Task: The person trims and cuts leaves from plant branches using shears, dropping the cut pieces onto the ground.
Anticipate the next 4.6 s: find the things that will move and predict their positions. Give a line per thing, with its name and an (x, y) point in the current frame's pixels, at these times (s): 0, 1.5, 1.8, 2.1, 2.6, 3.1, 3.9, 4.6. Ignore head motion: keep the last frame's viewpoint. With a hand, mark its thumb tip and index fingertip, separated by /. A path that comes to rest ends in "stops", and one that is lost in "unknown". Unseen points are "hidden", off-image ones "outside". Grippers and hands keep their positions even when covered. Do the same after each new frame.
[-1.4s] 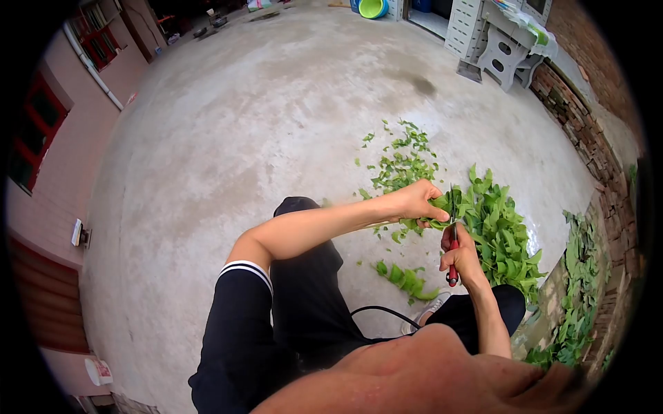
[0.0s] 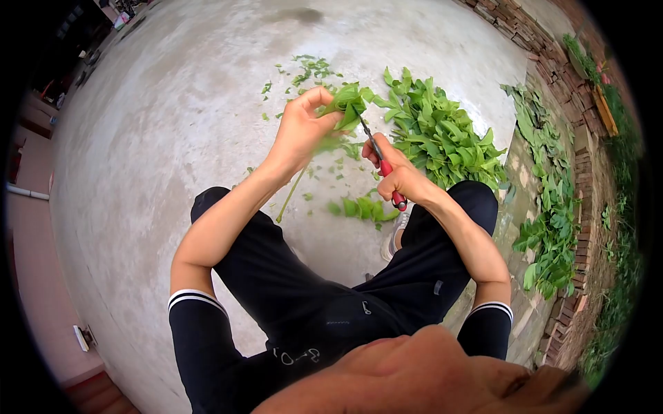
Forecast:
red-handled pruning shears: (380, 157) (393, 116) (402, 115) (409, 119) (387, 129) (371, 150) (370, 150) (380, 131)
leafy green branch: (342, 107) (358, 127) (358, 132) (365, 130) (322, 84) (337, 92) (331, 91) (318, 95)
left hand: (344, 110)/(337, 108) (359, 130)/(347, 117) (364, 137)/(357, 130) (356, 129)/(351, 130) (318, 87)/(308, 86) (332, 98)/(321, 98) (326, 96)/(314, 96) (320, 94)/(312, 90)
right hand: (387, 195)/(370, 157) (364, 126)/(371, 123) (370, 125)/(383, 124) (368, 130)/(389, 129) (365, 139)/(370, 140) (349, 154)/(360, 153) (351, 153)/(364, 157) (366, 126)/(368, 147)

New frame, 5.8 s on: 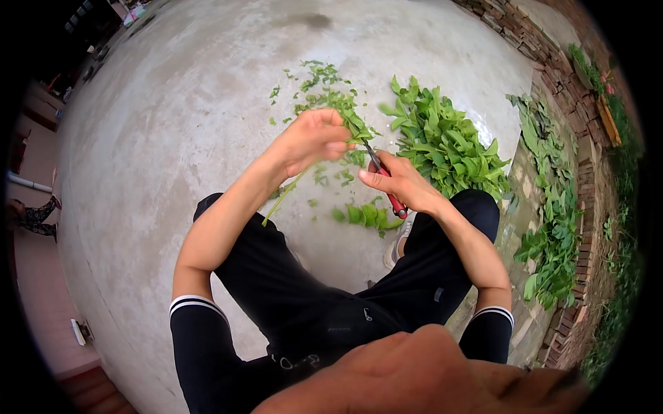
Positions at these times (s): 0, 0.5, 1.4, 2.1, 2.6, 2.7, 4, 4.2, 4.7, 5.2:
red-handled pruning shears: (382, 174) (396, 136) (415, 128) (396, 139) (377, 159) (378, 157) (374, 162) (375, 156) (370, 163) (381, 148)
leafy green branch: (350, 126) (342, 120) (366, 145) (344, 111) (342, 103) (347, 107) (350, 108) (356, 110) (340, 101) (349, 101)
left hand: (349, 131)/(338, 129) (341, 115)/(335, 113) (370, 147)/(364, 152) (337, 110)/(330, 123) (333, 104)/(333, 114) (341, 110)/(340, 116) (346, 114)/(343, 118) (351, 117)/(347, 123) (330, 105)/(328, 102) (341, 116)/(339, 118)
right hand: (360, 169)/(379, 177) (376, 138)/(377, 141) (383, 137)/(389, 134) (375, 148)/(379, 144) (356, 165)/(368, 163) (356, 162)/(370, 162) (358, 159)/(364, 167) (360, 156)/(371, 177) (356, 163)/(365, 175) (367, 148)/(378, 176)

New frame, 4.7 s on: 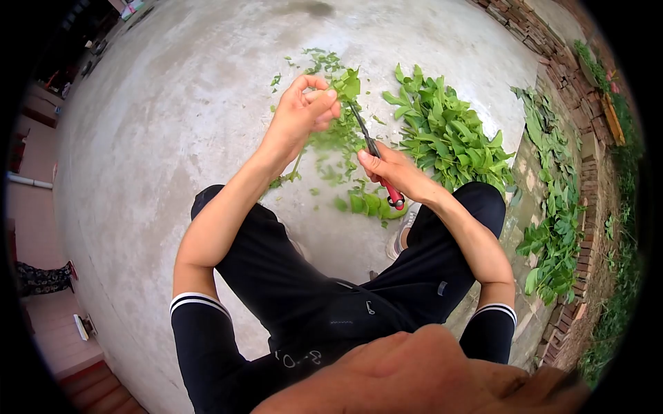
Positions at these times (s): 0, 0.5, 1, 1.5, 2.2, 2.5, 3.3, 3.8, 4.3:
red-handled pruning shears: (375, 153) (386, 138) (383, 143) (377, 152) (393, 142) (379, 159) (385, 150) stops
leafy green branch: (344, 88) (353, 88) (356, 109) (348, 103) (318, 111) (336, 115) (347, 109) stops
left hand: (333, 92)/(331, 89) (345, 104)/(343, 106) (350, 108)/(352, 110) (346, 102)/(345, 101) (327, 105)/(326, 96) (334, 106)/(328, 103) (337, 108)/(334, 115) (341, 115)/(342, 117) (341, 120)/(341, 115)
right hand: (361, 152)/(369, 165) (371, 138)/(383, 166) (367, 146)/(379, 164) (362, 152)/(371, 167) (378, 138)/(384, 163) (364, 159)/(376, 179) (370, 148)/(379, 173) stops

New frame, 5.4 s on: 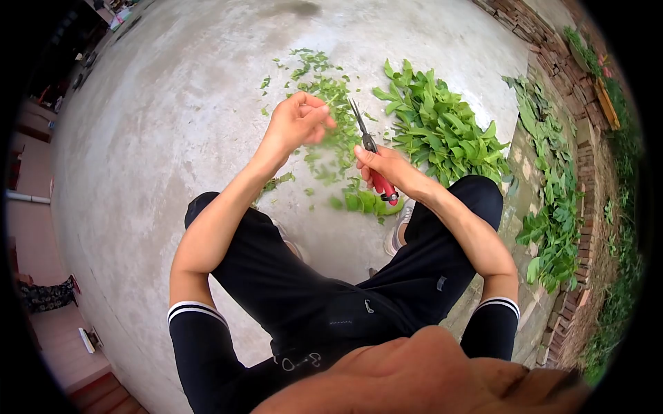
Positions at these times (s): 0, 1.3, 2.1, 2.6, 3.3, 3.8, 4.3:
red-handled pruning shears: (371, 148) (443, 126) (462, 151) (411, 174) (410, 166) stops
leafy green branch: (366, 203) (366, 203) (365, 172) (356, 119) (337, 105) (350, 142) (343, 154)
left hand: (326, 108)/(323, 107) (319, 127)/(317, 126) (327, 169)/(332, 166) (266, 140)/(277, 137) (261, 141)/(267, 140) (271, 158)/(278, 161) (264, 164)/(276, 164)
right hand: (355, 147)/(369, 172) (434, 107)/(420, 126) (450, 143)/(443, 163) (404, 177)/(397, 190) (402, 172)/(394, 187) (412, 164)/(396, 177) (407, 163)/(409, 193)

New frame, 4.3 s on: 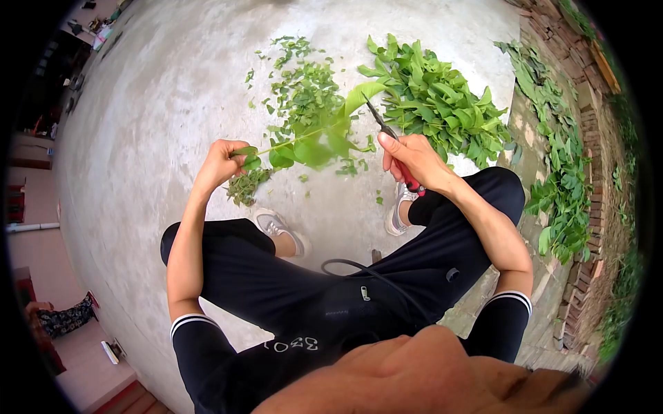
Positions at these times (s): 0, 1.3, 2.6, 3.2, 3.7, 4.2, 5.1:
red-handled pruning shears: (391, 141) (396, 127) (371, 154) (384, 142) (365, 171) (360, 154) (375, 142)
leafy green branch: (311, 138) (302, 152) (295, 148) (281, 160) (280, 130) (274, 104) (312, 131)
left hand: (243, 158)/(254, 157) (239, 175)/(249, 172) (242, 165)/(253, 161) (228, 166)/(236, 158) (235, 152)/(243, 145) (252, 150)/(258, 145) (261, 172)/(271, 168)
right hand: (382, 138)/(391, 170) (372, 146)/(383, 130) (356, 156)/(368, 174) (367, 136)/(383, 159) (351, 172)/(366, 191) (362, 141)/(346, 176) (373, 126)/(355, 156)

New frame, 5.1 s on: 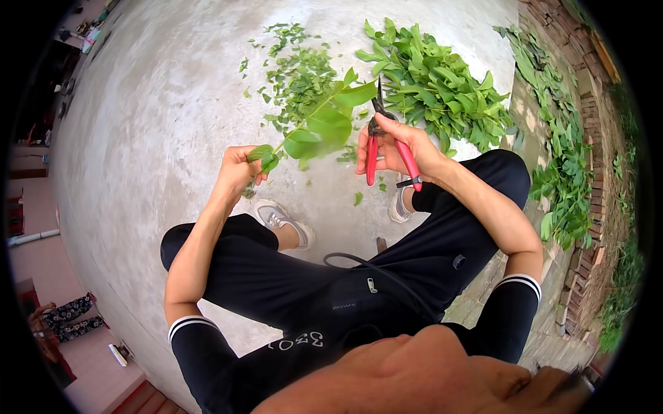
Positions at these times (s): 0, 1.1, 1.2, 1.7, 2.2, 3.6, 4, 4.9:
red-handled pruning shears: (382, 129) (389, 134) (406, 118) (366, 149) (379, 135) (380, 138) (369, 146) (392, 124)
leafy green branch: (316, 120) (306, 135) (295, 146) (305, 118) (307, 124) (310, 125) (323, 136) (326, 132)
left hand: (261, 164)/(271, 160) (239, 161)/(248, 157) (236, 157)/(244, 153) (254, 151)/(262, 145) (258, 153)/(264, 151) (266, 176)/(270, 165) (283, 181)/(285, 172) (282, 170)/(287, 168)
right hand: (380, 113)/(362, 144) (372, 129)/(389, 151) (388, 103)/(395, 128) (360, 135)/(352, 170) (364, 127)/(373, 152) (367, 135)/(367, 160) (357, 137)/(355, 168) (377, 110)/(381, 138)

